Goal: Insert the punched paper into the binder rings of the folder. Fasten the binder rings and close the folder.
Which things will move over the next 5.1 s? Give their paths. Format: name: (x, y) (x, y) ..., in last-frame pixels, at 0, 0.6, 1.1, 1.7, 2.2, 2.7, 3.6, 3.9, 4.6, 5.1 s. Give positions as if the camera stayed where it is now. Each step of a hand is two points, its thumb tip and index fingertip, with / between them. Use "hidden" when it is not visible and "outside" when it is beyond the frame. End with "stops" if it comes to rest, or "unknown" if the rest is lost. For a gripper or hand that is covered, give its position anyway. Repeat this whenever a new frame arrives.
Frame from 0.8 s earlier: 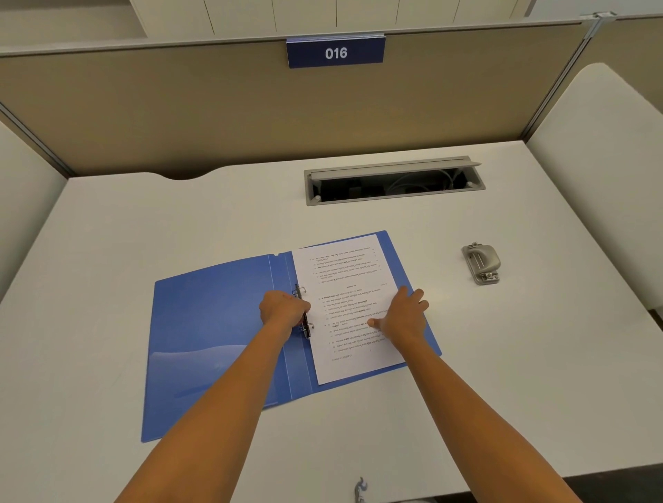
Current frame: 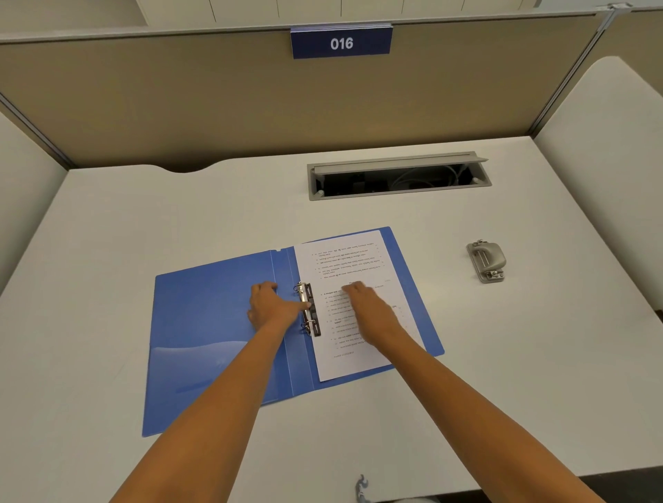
blue ring binder folder: (291, 325) (291, 325) (291, 325) (291, 325) (291, 325) (293, 320) (284, 313) (325, 302) (367, 294) (360, 301)
left hand: (310, 302)/(278, 288) (309, 304)/(276, 287) (309, 304)/(275, 287) (283, 288)/(255, 283) (198, 315)/(159, 325) (168, 318)/(144, 343) (185, 232)/(174, 251) (263, 197)/(285, 229) (344, 311)/(330, 280) (355, 329)/(332, 286)
right hand: (353, 316)/(348, 286) (314, 336)/(312, 284) (312, 336)/(312, 285) (351, 283)/(375, 262) (386, 286)/(417, 279) (371, 295)/(407, 277) (373, 296)/(407, 280) (373, 264)/(385, 270) (384, 287)/(410, 252) (370, 317)/(391, 280)

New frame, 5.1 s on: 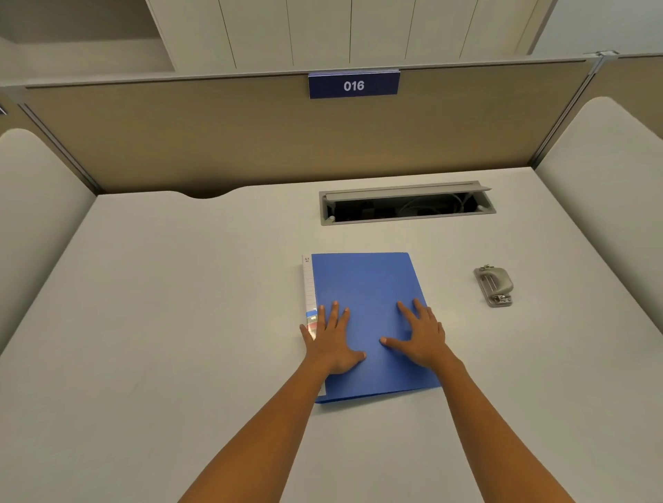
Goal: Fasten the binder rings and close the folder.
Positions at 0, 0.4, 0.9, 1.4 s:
blue ring binder folder: (370, 324) (349, 322) (251, 317) (182, 312)
left hand: (366, 350)/(344, 307) (357, 340)/(319, 303) (264, 343)/(225, 300) (186, 338)/(165, 299)
right hand: (381, 338)/(401, 303) (357, 338)/(379, 302) (274, 340)/(285, 308) (224, 343)/(220, 320)

